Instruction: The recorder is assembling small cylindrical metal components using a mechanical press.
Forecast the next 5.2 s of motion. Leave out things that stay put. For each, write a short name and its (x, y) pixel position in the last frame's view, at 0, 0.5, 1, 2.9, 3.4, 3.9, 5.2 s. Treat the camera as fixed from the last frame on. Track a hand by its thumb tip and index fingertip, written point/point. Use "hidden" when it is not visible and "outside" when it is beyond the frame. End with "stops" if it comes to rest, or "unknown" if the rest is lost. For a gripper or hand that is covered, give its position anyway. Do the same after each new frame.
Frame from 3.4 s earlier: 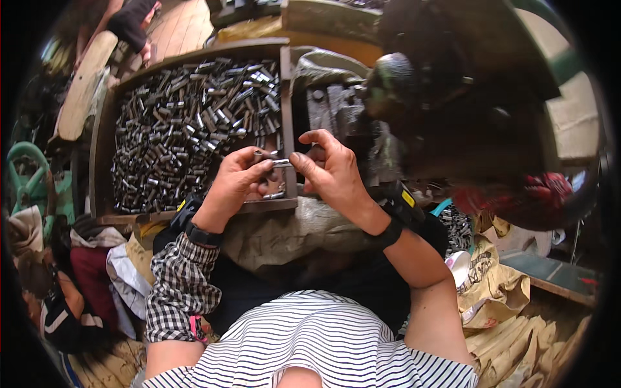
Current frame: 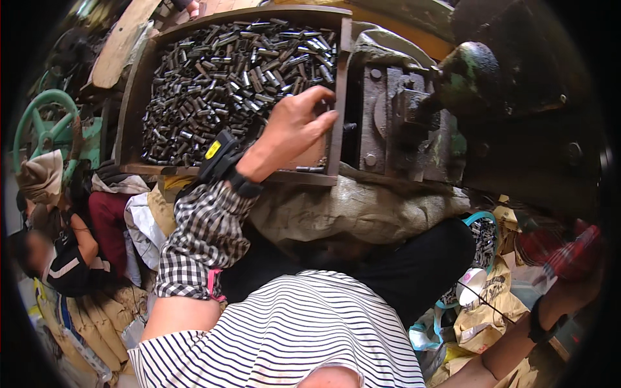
press handwheel wrapped with red plaid cloth: (568, 252) (481, 205) stops
handful of small metal tubes: hidden hidden hidden (303, 132) (305, 132) (316, 142) hidden
short shiny metal sleeve: hidden hidden (319, 134) (316, 135) (317, 134) (325, 145) hidden
left hand: (337, 115)/(332, 101) (282, 133)/(278, 123) (224, 121)/(217, 113) (294, 126)/(303, 124) (296, 128)/(305, 124) (304, 143)/(310, 135) (275, 149)/(277, 139)

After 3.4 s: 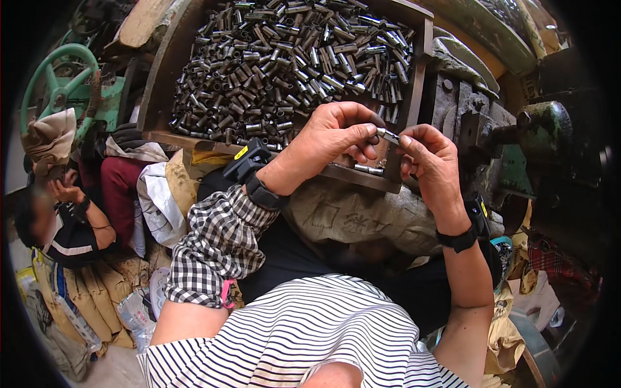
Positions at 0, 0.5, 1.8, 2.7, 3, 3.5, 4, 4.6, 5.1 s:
handful of small metal tubes: (380, 132) (392, 147) hidden (371, 125) (368, 125) (372, 129) (382, 137) (338, 113) (363, 128)
short shiny metal sleeve: (393, 138) (401, 153) hidden hidden hidden hidden hidden hidden hidden
left hand: (374, 126)/(381, 123) (380, 145)/(387, 138) (334, 143)/(338, 132) (374, 131)/(377, 133) (373, 128)/(378, 127) (378, 135)/(381, 134) (364, 151)/(389, 128) (347, 120)/(350, 112) (377, 146)/(377, 139)
right hand: (408, 137)/(404, 139) (413, 146)/(410, 146) (388, 125)/(383, 120) (402, 139)/(396, 138) (406, 134)/(400, 135) (402, 138)/(398, 141) (388, 137)/(388, 141) (366, 146)/(369, 135) (377, 151)/(382, 151)

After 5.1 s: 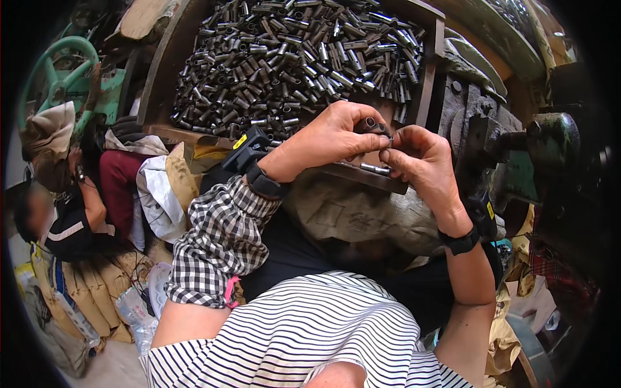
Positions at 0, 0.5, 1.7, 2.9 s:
handful of small metal tubes: (374, 126) (365, 112) (372, 122) (373, 131)
short shiny metal sleeve: (392, 143) (409, 131) (401, 138) (393, 144)
left hand: (388, 146)/(388, 138) (369, 115)/(372, 96) (386, 134)/(387, 132) (383, 134)/(383, 131)
right hand: (387, 150)/(391, 150) (407, 141)/(410, 138) (412, 135)/(407, 136) (405, 138)/(399, 141)

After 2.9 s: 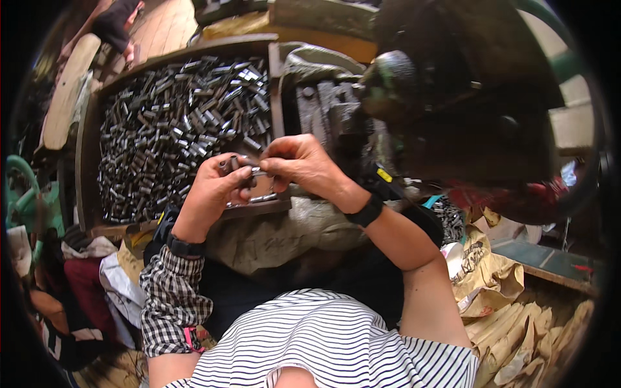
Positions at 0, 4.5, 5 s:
handful of small metal tubes: (239, 169) (329, 123) hidden
left hand: (247, 167)/(250, 164) (329, 120)/(329, 118) (300, 125)/(298, 117)

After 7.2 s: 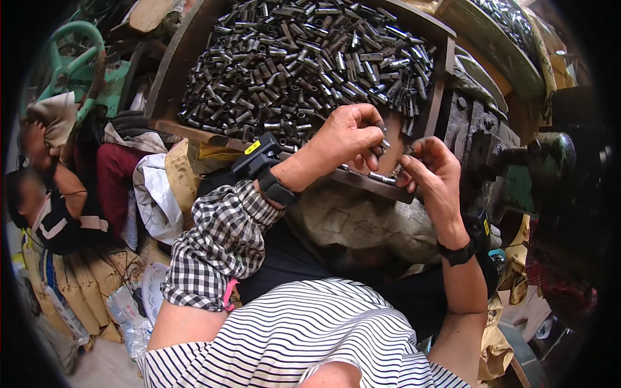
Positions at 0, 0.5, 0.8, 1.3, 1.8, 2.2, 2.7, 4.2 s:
handful of small metal tubes: (380, 144) (393, 142) (399, 143) (400, 160) (365, 109) (344, 109) hidden (392, 133)
left hand: (376, 136)/(382, 134) (389, 135)/(396, 135) (395, 139)/(398, 136) (401, 164)/(400, 156) (366, 117)/(374, 103) (354, 119)/(358, 108) (360, 123)/(360, 120) (393, 132)/(400, 135)
right hand: (405, 156)/(409, 151) (426, 143)/(419, 142) (425, 145)/(418, 145) (424, 155)/(421, 156) (399, 114)/(402, 120) (389, 104)/(393, 100) (411, 156)/(413, 152) (430, 144)/(426, 141)

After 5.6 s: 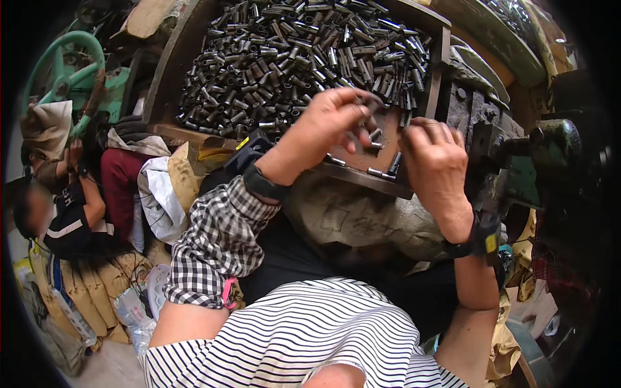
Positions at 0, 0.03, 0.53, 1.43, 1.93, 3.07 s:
handful of small metal tubes: (372, 105) (363, 98) (370, 107) (382, 123) (385, 123) (356, 147)
short shiny metal sleeve: hidden hidden (396, 162) (410, 142) (412, 141) (375, 151)
left hand: (366, 113)/(377, 104) (359, 102)/(370, 96) (366, 125)/(370, 115) (386, 127)/(392, 123) (393, 127)/(399, 126) (359, 148)/(358, 145)
right hand: (406, 143)/(409, 135) (405, 146)/(406, 136) (398, 161)/(400, 151) (426, 140)/(424, 138) (428, 135)/(423, 142) (540, 343)/(554, 334)

